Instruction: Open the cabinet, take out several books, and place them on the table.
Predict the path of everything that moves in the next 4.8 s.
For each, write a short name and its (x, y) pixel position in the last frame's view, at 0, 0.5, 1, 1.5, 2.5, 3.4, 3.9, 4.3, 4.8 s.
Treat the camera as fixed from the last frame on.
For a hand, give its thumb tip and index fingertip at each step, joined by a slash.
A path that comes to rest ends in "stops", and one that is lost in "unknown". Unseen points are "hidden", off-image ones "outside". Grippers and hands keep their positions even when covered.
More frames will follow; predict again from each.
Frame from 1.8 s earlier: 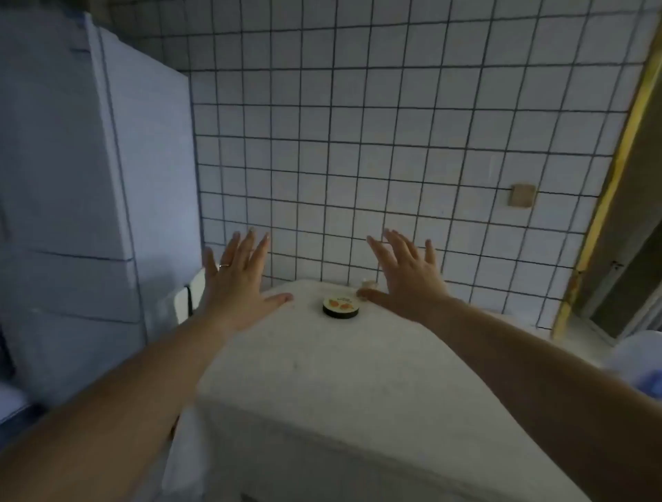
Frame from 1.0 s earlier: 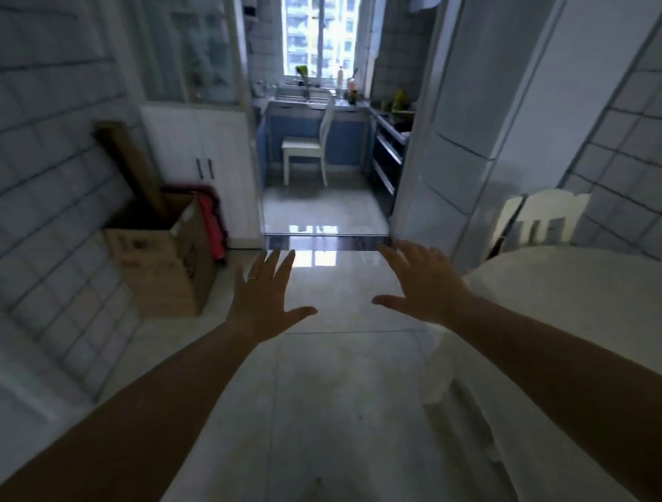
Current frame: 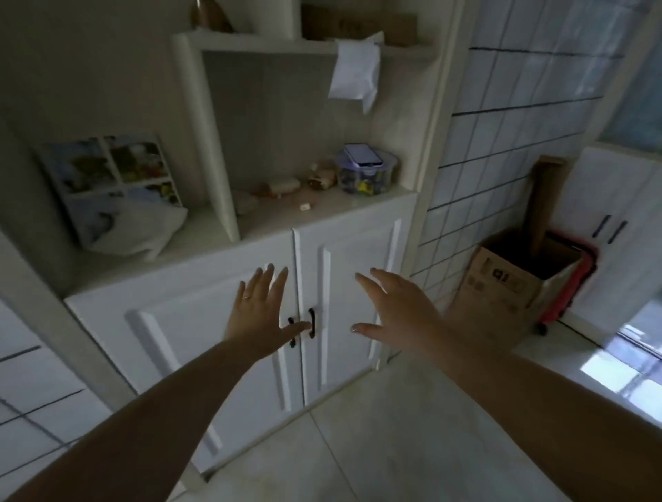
white cabinet door with black handle: (202, 347) (202, 347) (205, 348) (211, 360) (142, 465) (135, 476) outside stops
left hand: (310, 319)/(282, 262) (292, 261)/(259, 225) (287, 259)/(257, 231) (301, 286)/(271, 267) outside outside (175, 381)/(171, 367) (228, 322)/(220, 319) (259, 330)/(232, 319)
right hand: (349, 325)/(358, 268) (296, 261)/(290, 225) (289, 252)/(278, 225) (297, 267)/(292, 267) outside outside/(38, 461) (229, 335)/(235, 317) (261, 303)/(264, 293) (254, 319)/(262, 300)

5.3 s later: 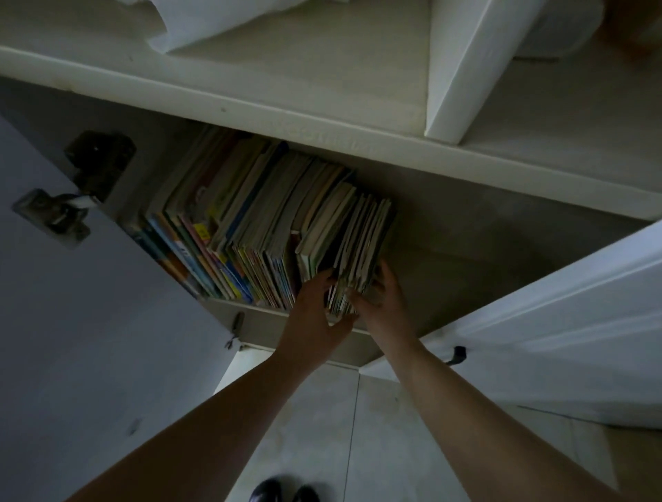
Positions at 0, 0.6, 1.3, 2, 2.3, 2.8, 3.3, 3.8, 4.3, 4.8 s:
stack of books with green bear cover: (358, 257) (368, 251) (369, 301) outside outside hidden hidden hidden hidden hidden
left hand: (353, 314)/(334, 266) (384, 283)/(349, 251) (370, 294)/(350, 264) (176, 430)/(203, 392) outside unknown
right hand: (339, 289)/(369, 257) (342, 301)/(370, 265) (363, 312)/(375, 278) outside/(317, 481) outside unknown

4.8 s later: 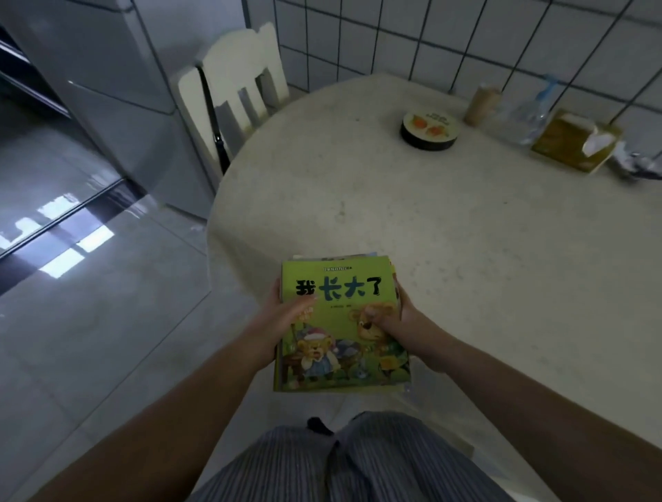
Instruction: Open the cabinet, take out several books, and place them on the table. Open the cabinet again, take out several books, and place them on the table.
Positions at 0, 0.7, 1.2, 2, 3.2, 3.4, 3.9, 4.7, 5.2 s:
stack of books with green bear cover: (340, 323) (358, 217) (368, 165) (377, 155) (379, 151) (379, 151) (379, 151) hidden hidden
left hand: (317, 293)/(306, 274) (351, 181)/(340, 192) (367, 134)/(354, 147) (375, 131)/(370, 142) (338, 189)/(333, 178) (335, 222)/(329, 210) (239, 324)/(220, 313) unknown
right hand: (360, 308)/(378, 273) (378, 207)/(379, 218) (387, 160)/(387, 171) (391, 136)/(398, 167) (379, 187)/(386, 182) (365, 220)/(370, 210) (271, 307)/(267, 288) outside unknown

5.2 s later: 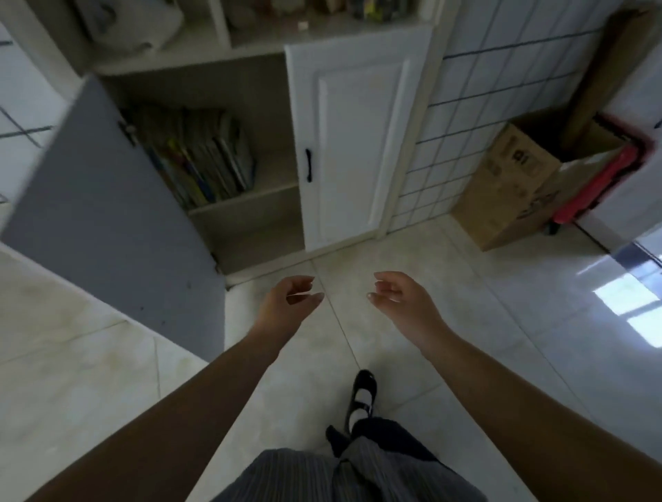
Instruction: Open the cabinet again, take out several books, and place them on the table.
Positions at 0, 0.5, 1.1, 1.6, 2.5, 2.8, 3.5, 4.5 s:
stack of books with blue and white cover: (236, 153) (236, 153) (236, 153) (236, 153) (234, 148) (235, 148) (255, 164) (269, 210)
left hand: (321, 292)/(314, 279) (265, 198)/(254, 194) (238, 149)/(222, 147) (241, 138)/(213, 134) (243, 138)/(222, 144) (244, 139)/(222, 139) (247, 139)/(233, 145) (233, 153)/(243, 159)
right hand: (368, 294)/(371, 276) (303, 192)/(303, 180) (253, 143)/(256, 135) (240, 147)/(238, 134) (242, 144)/(235, 139) (244, 149)/(235, 140) (252, 152)/(245, 143) (261, 172)/(276, 168)

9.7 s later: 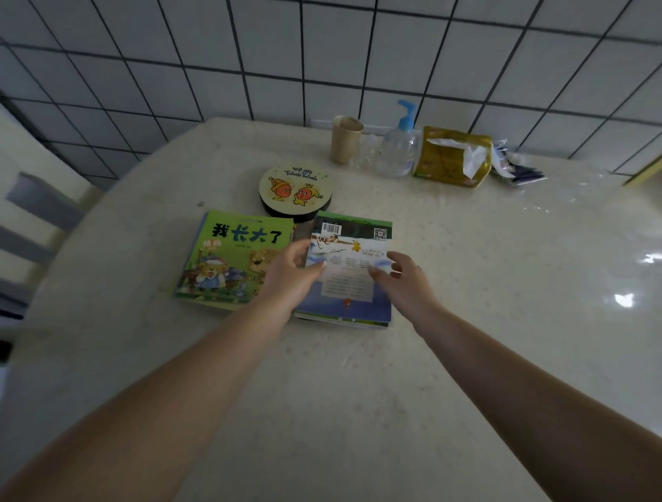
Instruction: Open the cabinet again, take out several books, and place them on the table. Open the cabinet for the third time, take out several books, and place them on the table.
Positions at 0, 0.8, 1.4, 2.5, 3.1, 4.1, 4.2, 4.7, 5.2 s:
left hand: (324, 262)/(315, 242) (235, 474)/(218, 449) outside unknown
right hand: (370, 263)/(387, 250) (277, 448)/(281, 402) outside unknown

